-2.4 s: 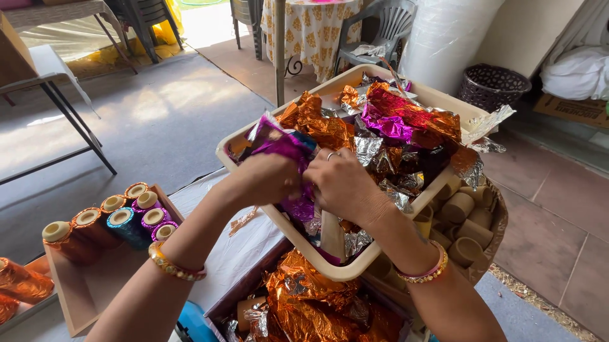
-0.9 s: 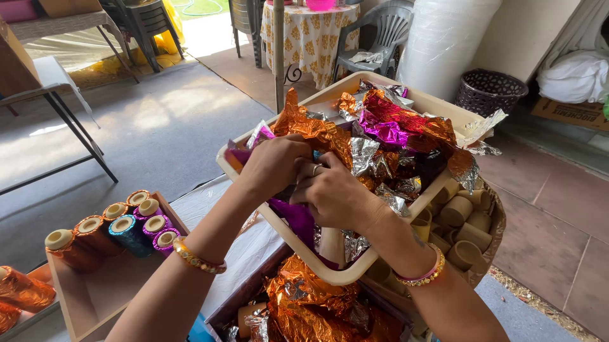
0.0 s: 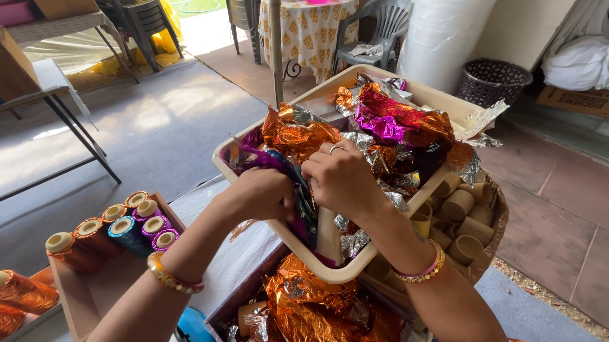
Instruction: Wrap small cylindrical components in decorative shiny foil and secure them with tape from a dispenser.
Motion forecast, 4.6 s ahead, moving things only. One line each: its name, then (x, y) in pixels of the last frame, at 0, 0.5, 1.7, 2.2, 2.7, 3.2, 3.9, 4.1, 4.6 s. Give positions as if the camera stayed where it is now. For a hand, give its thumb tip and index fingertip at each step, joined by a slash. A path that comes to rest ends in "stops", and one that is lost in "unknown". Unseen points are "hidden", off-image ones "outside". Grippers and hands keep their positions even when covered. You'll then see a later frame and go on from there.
blue and silver foil sheet: hidden hidden hidden hidden hidden hidden (296, 215) (286, 210) (273, 211)
crumpled magenta foil sheet: (255, 160) (276, 193) (262, 151) (277, 171) (259, 144) (256, 153) (258, 154) (253, 151) (258, 171)
left hand: (293, 215)/(294, 208) (283, 205)/(276, 196) (289, 204)/(289, 192) (290, 180)/(294, 170) (275, 193)/(277, 176) (280, 213)/(274, 185) (276, 195)/(283, 185) (271, 194)/(281, 181) (243, 210)/(260, 210)
right hand: (315, 172)/(312, 178) (309, 177)/(305, 179) (314, 190)/(306, 190) (316, 181)/(308, 172) (302, 193)/(296, 171) (310, 187)/(297, 168) (316, 162)/(309, 155) (317, 163)/(309, 157) (317, 165)/(311, 161)

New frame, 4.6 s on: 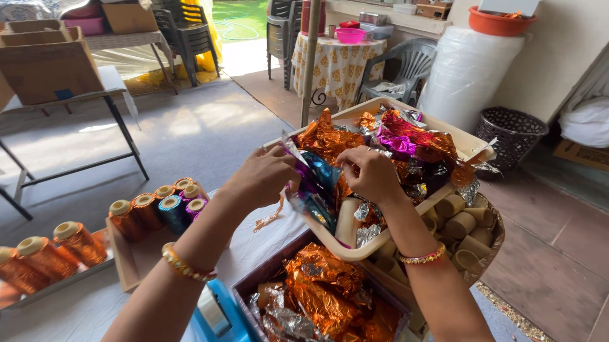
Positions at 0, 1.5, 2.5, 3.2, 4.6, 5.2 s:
blue and silver foil sheet: (306, 195) outside outside stops
beige hollow cylinder: hidden (113, 338) outside outside outside outside
crumpled magenta foil sheet: (297, 163) (265, 175) stops
left hand: (283, 192)/(295, 194) outside outside outside outside outside
right hand: (345, 164)/(340, 160) outside/(105, 328) outside outside/(133, 326) outside outside

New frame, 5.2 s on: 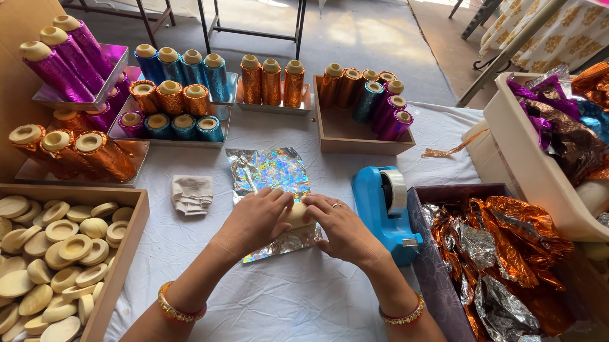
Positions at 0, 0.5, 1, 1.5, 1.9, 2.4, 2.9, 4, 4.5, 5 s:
blue and silver foil sheet: (272, 195) (271, 188) (276, 188) (281, 191) (281, 190) (283, 184) (286, 182) (281, 189) stops
beige hollow cylinder: (296, 215) (302, 211) (302, 211) (292, 210) (290, 208) (294, 207) (297, 202) (295, 208) stops
left hand: (292, 229)/(289, 209) (298, 250)/(307, 210) (290, 224)/(295, 213) (261, 232)/(273, 198) (255, 217)/(265, 197) (299, 228)/(307, 223) (290, 218)/(307, 200) (288, 223)/(301, 199) (287, 224)/(300, 196) (289, 219)/(302, 194)
right hand: (315, 244)/(308, 218) (314, 235)/(308, 227) (309, 238)/(308, 208) (310, 228)/(306, 202) (310, 228)/(306, 202) (307, 226)/(308, 201) (308, 227)/(309, 188) (305, 245)/(317, 173) (305, 245)/(316, 176) (306, 236)/(312, 180)

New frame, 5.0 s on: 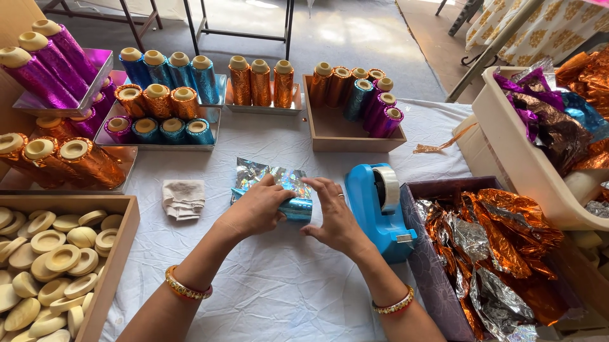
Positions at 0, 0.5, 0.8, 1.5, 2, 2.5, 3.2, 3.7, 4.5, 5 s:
blue and silver foil sheet: (276, 193) (280, 204) (282, 206) (275, 217) (273, 214) (279, 218) (287, 218) (288, 217) stops
left hand: (282, 219)/(295, 194) (287, 213)/(288, 196) (292, 209)/(291, 194) (284, 207)/(284, 196) (281, 200)/(283, 193) (284, 213)/(285, 203) (287, 231)/(288, 212) (283, 234)/(290, 209) stops
right hand: (301, 236)/(305, 179) (297, 230)/(295, 201) (298, 228)/(297, 199) (296, 230)/(297, 202) (296, 229)/(297, 201) (296, 229)/(296, 201) (295, 236)/(297, 208) (298, 227)/(300, 204) (412, 264)/(417, 245) (415, 248)/(417, 242)

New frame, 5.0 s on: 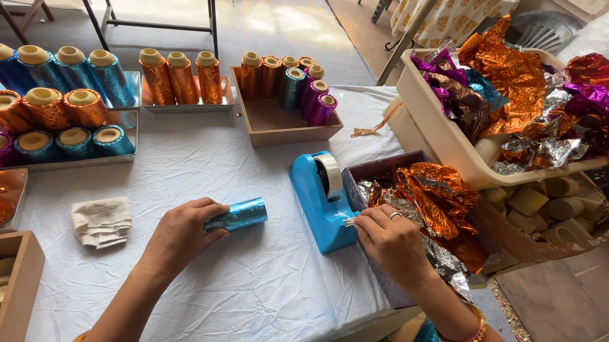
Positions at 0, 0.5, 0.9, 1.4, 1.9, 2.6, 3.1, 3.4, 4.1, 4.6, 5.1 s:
blue and silver foil sheet: (235, 216) (235, 216) (234, 215) (233, 216) (232, 215) (232, 217) (234, 218) (232, 218) (229, 218) (226, 215) (219, 197)
beige hollow cylinder: (237, 215) (237, 215) (237, 214) (236, 215) (235, 215) (236, 216) (238, 217) (235, 217) (231, 217) (228, 215) (226, 199)
left hand: (228, 234)/(230, 207) (228, 233)/(230, 207) (227, 232)/(229, 207) (226, 232)/(227, 206) (225, 231)/(225, 210) (224, 232)/(225, 212) (224, 232)/(223, 214) (226, 232)/(219, 204) (227, 230)/(219, 197) (226, 228)/(226, 187) (208, 208)/(201, 179)
right hand: (357, 227)/(358, 221) (360, 231)/(363, 228) (358, 235)/(360, 231) (356, 242)/(361, 245) (267, 231)/(271, 229) (239, 196)/(237, 194) (237, 203)/(234, 199) (242, 203)/(236, 203) (240, 206)/(226, 205) (239, 220)/(229, 197) (238, 222)/(229, 189)

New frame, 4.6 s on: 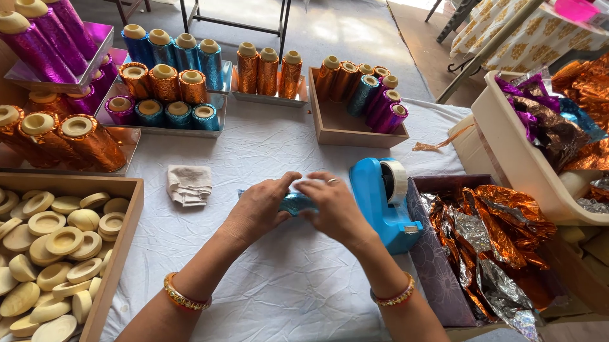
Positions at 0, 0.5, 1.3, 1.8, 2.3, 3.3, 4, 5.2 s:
blue and silver foil sheet: (293, 202) (291, 184) (299, 174) (306, 180) (304, 184) stops
beige hollow cylinder: (295, 202) (296, 187) (298, 182) (304, 185) stops
left hand: (290, 214)/(298, 176) (282, 192)/(279, 164) (292, 197)/(290, 177) (301, 192)/(302, 171) (302, 179)/(301, 179) (307, 182)/(302, 181) (307, 180)/(304, 164) (305, 183)/(309, 179)
right hand: (304, 210)/(299, 186) (301, 211)/(298, 179) (303, 193)/(303, 166) (305, 191)/(316, 173) (303, 195)/(310, 180) (305, 192)/(314, 175) (304, 193)/(309, 171) (296, 197)/(306, 172)

